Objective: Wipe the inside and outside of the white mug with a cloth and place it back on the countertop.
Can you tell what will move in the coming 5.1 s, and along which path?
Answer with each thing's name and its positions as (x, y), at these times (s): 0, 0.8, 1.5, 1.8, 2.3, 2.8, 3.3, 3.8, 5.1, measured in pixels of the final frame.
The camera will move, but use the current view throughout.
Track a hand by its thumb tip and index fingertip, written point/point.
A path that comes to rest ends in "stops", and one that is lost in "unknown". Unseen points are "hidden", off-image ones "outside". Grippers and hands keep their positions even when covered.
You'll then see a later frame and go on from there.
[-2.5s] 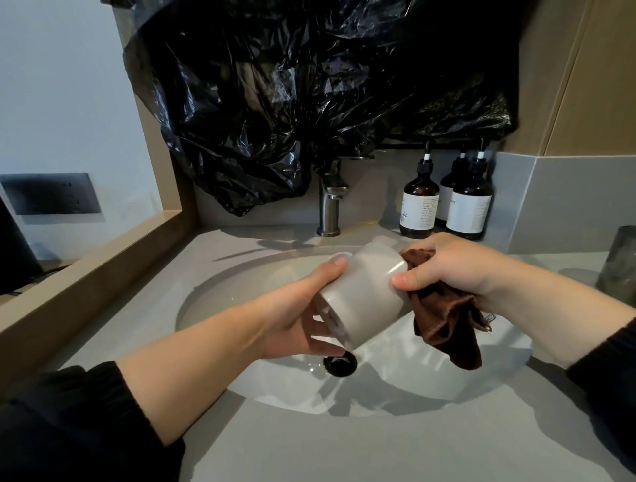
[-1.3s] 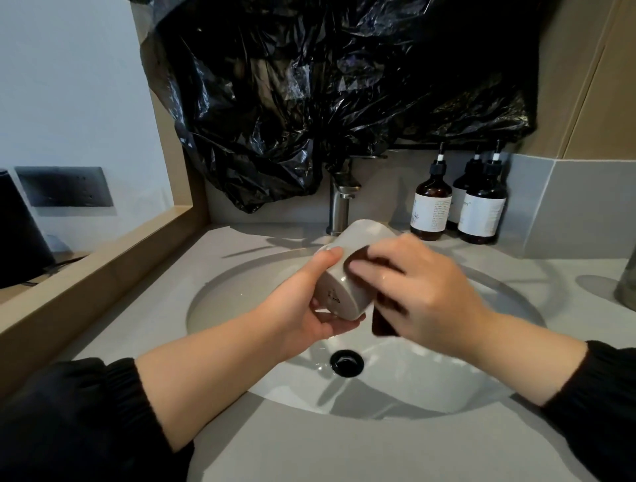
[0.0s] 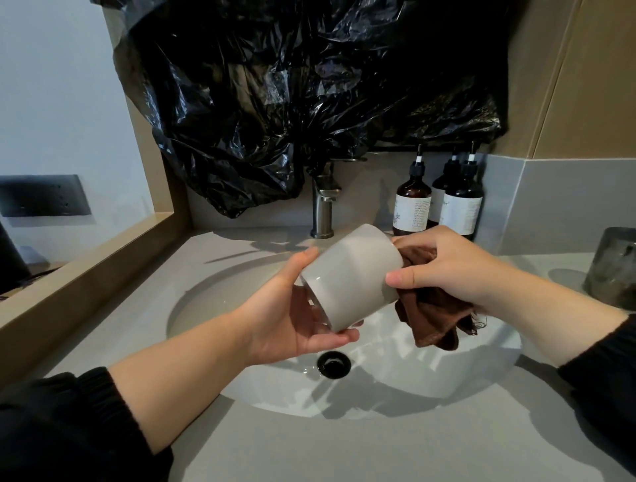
white ceramic mug: (352, 277) (362, 310) (346, 290) (331, 276) (331, 279) (326, 269) (333, 274) (350, 296) (333, 292)
brown cloth: (433, 310) (445, 315) (382, 271) (370, 275) (340, 278) (350, 272) (381, 273) (432, 322) (394, 284)
left hand: (322, 249)/(355, 288) (362, 320)/(363, 296) (348, 284)/(355, 284) (317, 243)/(355, 268) (329, 252)/(352, 272) (314, 242)/(343, 263) (314, 244)/(348, 264) (328, 257)/(364, 292) (335, 267)/(338, 280)
right hand: (381, 284)/(372, 270) (389, 299)/(393, 295) (369, 259)/(358, 244) (357, 267)/(343, 247) (350, 289)/(326, 283) (359, 277)/(328, 271) (381, 257)/(355, 235) (384, 294)/(374, 288) (374, 253)/(377, 228)

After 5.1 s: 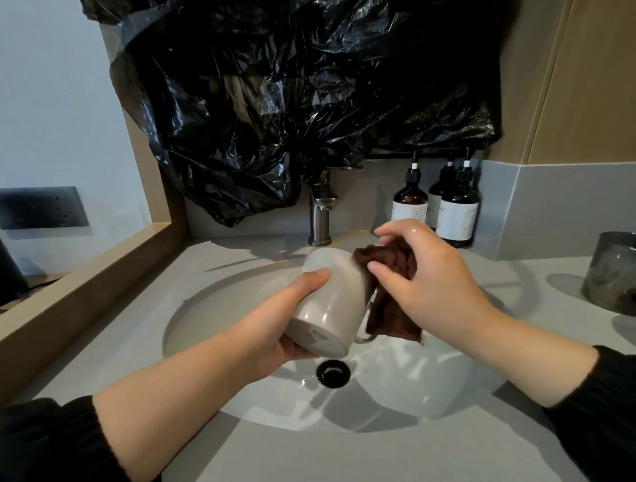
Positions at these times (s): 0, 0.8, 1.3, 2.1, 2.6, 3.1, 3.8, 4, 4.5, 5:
white ceramic mug: (330, 302) (318, 295) (321, 293) (342, 306) (345, 310) (335, 292) (314, 274) (316, 277) (319, 275) (313, 270)
brown cloth: (391, 293) (365, 314) (359, 327) (439, 320) (423, 313) (418, 294) (394, 315) (387, 317) (380, 312) (368, 309)
left hand: (331, 277)/(335, 289) (318, 264)/(332, 282) (313, 265)/(334, 284) (321, 266)/(363, 307) (347, 296)/(350, 304) (329, 277)/(332, 285) (303, 254)/(306, 272) (306, 255)/(311, 271) (309, 259)/(321, 267) (307, 255)/(309, 262)
right hand: (370, 262)/(372, 237) (342, 285)/(335, 275) (350, 315)/(345, 302) (379, 294)/(370, 287) (368, 272)/(367, 266) (391, 247)/(392, 249) (370, 264)/(369, 268) (386, 279)/(363, 270) (381, 287)/(363, 264) (358, 264)/(351, 249)

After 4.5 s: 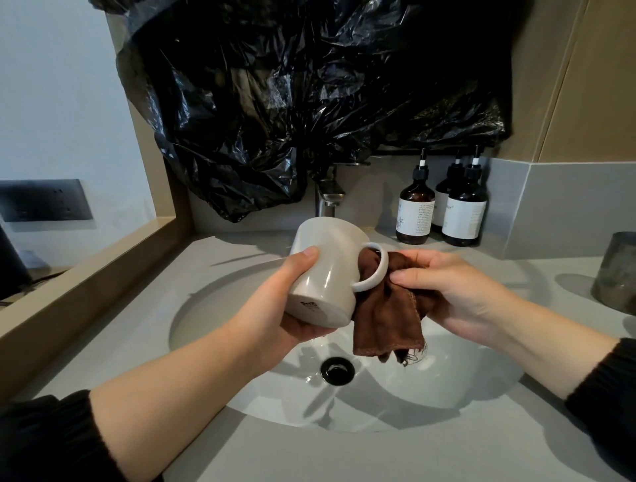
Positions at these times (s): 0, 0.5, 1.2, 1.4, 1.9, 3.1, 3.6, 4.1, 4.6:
white ceramic mug: (328, 271) (321, 267) (323, 267) (322, 265) (329, 268) (360, 326) (352, 348) (365, 318) (365, 296)
brown cloth: (389, 310) (377, 306) (392, 293) (394, 304) (399, 316) (382, 294) (375, 307) (421, 253) (389, 271)
left hand: (319, 256)/(330, 264) (317, 251)/(317, 258) (318, 254)/(319, 261) (314, 254)/(318, 256) (327, 257)/(327, 257) (364, 321)/(361, 331) (345, 318)/(343, 341) (343, 303)/(333, 337) (334, 290)/(331, 323)
right hand: (391, 285)/(371, 261) (368, 261)/(360, 246) (388, 265)/(377, 242) (385, 281)/(370, 261) (387, 299)/(371, 283) (364, 328)/(383, 327) (354, 350)/(376, 337) (410, 254)/(419, 208) (421, 274)/(387, 257)

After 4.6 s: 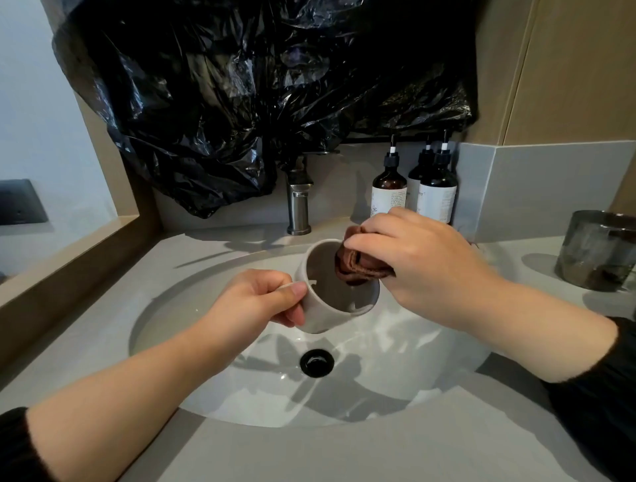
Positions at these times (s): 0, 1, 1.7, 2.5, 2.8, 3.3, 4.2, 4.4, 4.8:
white ceramic mug: (334, 287) (319, 300) (328, 290) (308, 271) (327, 285) (325, 302) (325, 290) (323, 288) (326, 300)
brown cloth: (358, 260) (365, 309) (364, 299) (362, 265) (361, 257) (354, 308) (345, 289) (344, 257) (379, 223)
left hand: (303, 282)/(300, 316) (317, 287)/(305, 318) (328, 290)/(312, 324) (306, 269)/(298, 303) (299, 272)/(294, 306) (322, 291)/(306, 323) (314, 283)/(298, 314) (299, 278)/(291, 310) (295, 280)/(288, 310)
right hand: (389, 261)/(355, 246) (340, 300)/(337, 300) (337, 277)/(330, 272) (362, 238)/(354, 223) (379, 265)/(343, 247) (354, 319)/(338, 331) (394, 295)/(341, 304) (388, 274)/(343, 273) (411, 229)/(372, 223)

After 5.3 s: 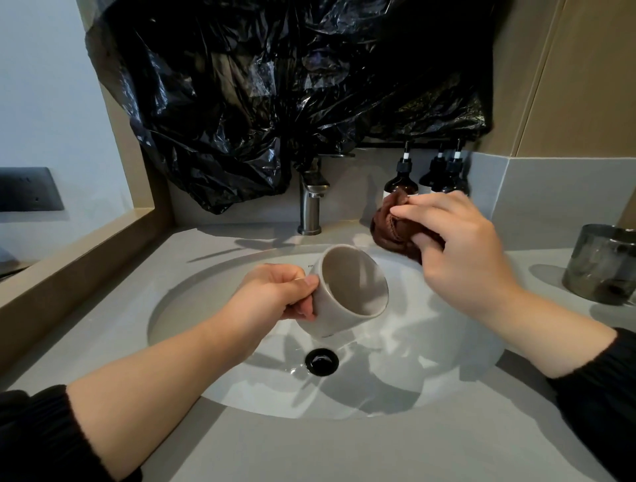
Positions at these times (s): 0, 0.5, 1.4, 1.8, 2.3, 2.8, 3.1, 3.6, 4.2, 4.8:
white ceramic mug: (344, 291) (337, 308) (339, 313) (331, 310) (336, 303) (333, 302) (339, 310) (349, 245) (335, 253) (322, 254)
brown cloth: (397, 229) (354, 317) (370, 326) (368, 306) (395, 278) (392, 329) (403, 329) (405, 299) (395, 318) (395, 344)
left hand: (313, 276)/(307, 305) (331, 299)/(319, 326) (335, 302)/(314, 326) (327, 286)/(315, 318) (309, 272)/(304, 297) (306, 263)/(290, 284) (309, 266)/(315, 286) (329, 312)/(312, 220) (353, 259)/(321, 210) (346, 277)/(313, 221)
right hand: (421, 236)/(395, 211) (360, 319)/(326, 304) (359, 311)/(346, 318) (371, 289)/(340, 276) (406, 266)/(369, 236) (356, 303)/(375, 309) (361, 296)/(375, 303) (396, 243)/(399, 277) (371, 257)/(350, 298) (352, 282)/(333, 298)

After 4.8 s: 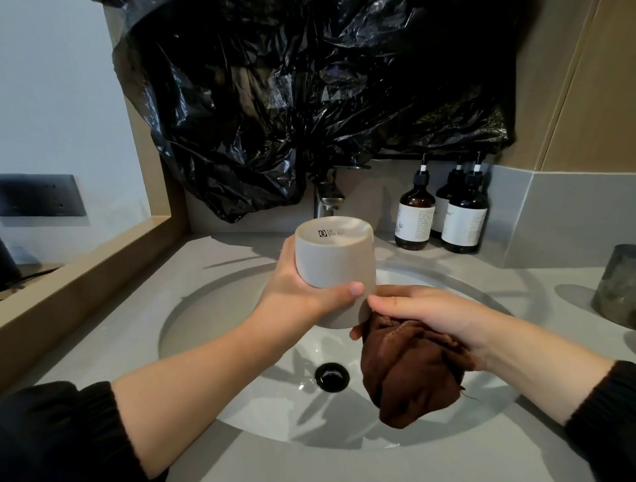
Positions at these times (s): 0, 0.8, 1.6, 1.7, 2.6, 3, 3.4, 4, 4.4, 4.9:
white ceramic mug: (336, 270) (344, 299) (365, 314) (360, 312) (357, 311) (365, 311) (361, 307) (347, 341) (356, 348) (365, 309)
brown cloth: (410, 368) (390, 286) (402, 285) (379, 275) (411, 288) (409, 271) (406, 278) (445, 292) (434, 333) (442, 320)
left hand: (360, 296)/(327, 235) (370, 334)/(356, 251) (376, 350)/(370, 270) (373, 345)/(365, 267) (369, 354)/(362, 269) (372, 360)/(371, 266) (370, 354)/(368, 264) (320, 364)/(367, 301) (301, 364)/(373, 317) (324, 324)/(352, 235)
right hand: (367, 300)/(346, 315) (375, 230)/(361, 233) (383, 279)/(381, 266) (363, 277)/(358, 264) (394, 278)/(385, 270) (403, 268)/(391, 260) (397, 270)/(389, 259) (414, 258)/(413, 250) (368, 284)/(372, 299) (402, 267)/(406, 284)

